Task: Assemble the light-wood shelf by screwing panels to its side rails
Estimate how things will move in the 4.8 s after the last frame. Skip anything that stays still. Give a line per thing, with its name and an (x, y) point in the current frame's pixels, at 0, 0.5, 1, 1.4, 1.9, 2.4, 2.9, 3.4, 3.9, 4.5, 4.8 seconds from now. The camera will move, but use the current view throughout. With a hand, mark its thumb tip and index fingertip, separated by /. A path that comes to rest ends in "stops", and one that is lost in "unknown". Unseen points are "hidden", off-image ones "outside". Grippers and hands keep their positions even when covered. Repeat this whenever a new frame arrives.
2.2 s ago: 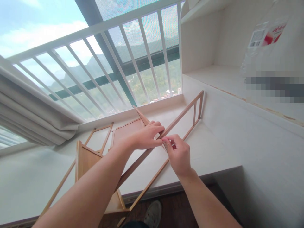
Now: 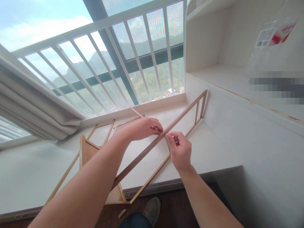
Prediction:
left hand: (162, 134)/(161, 136) (163, 130)/(163, 135) (163, 130)/(164, 135) (161, 129)/(161, 136) (164, 130)/(169, 128) (165, 130)/(175, 130) (167, 131)/(175, 125) (168, 132)/(171, 128) (167, 132)/(170, 130) (170, 131)/(171, 128) (169, 131)/(171, 127)
right hand: (168, 134)/(167, 137) (169, 133)/(167, 136) (167, 133)/(165, 136) (166, 132)/(165, 136) (164, 132)/(165, 136) (164, 133)/(166, 135) (174, 138)/(172, 137) (179, 146)/(176, 139) (177, 144)/(170, 142) (178, 143)/(181, 146) (177, 142)/(183, 145)

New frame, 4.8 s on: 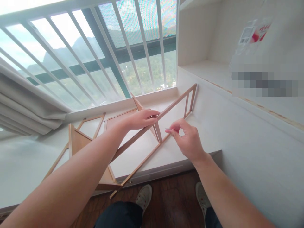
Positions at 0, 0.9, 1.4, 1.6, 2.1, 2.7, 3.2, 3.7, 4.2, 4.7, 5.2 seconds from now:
small metal hex key: (171, 130) (159, 129) (160, 126) (160, 127) (160, 127) (161, 127) (160, 126) stops
right hand: (166, 129)/(171, 132) (159, 132)/(162, 135) (161, 130)/(163, 132) (161, 129)/(163, 132) (161, 129)/(161, 132) (159, 127)/(163, 132) (161, 128)/(162, 129) (161, 128)/(162, 130) stops

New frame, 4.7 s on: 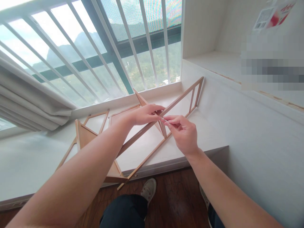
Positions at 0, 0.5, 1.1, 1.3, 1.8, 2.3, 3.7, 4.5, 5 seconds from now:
left hand: (164, 119)/(167, 114) (163, 119)/(166, 114) (162, 119)/(167, 113) (163, 119)/(170, 105) (166, 120)/(164, 122) (168, 119)/(164, 123) (168, 119)/(164, 123) stops

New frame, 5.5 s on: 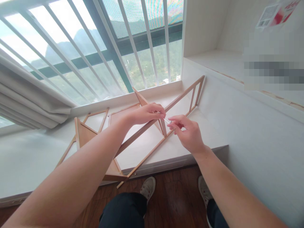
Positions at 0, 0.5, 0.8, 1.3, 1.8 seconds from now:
right hand: (169, 125)/(168, 122) (168, 126)/(169, 123) (168, 127)/(170, 124) (170, 129)/(171, 129) (167, 124)/(172, 131)

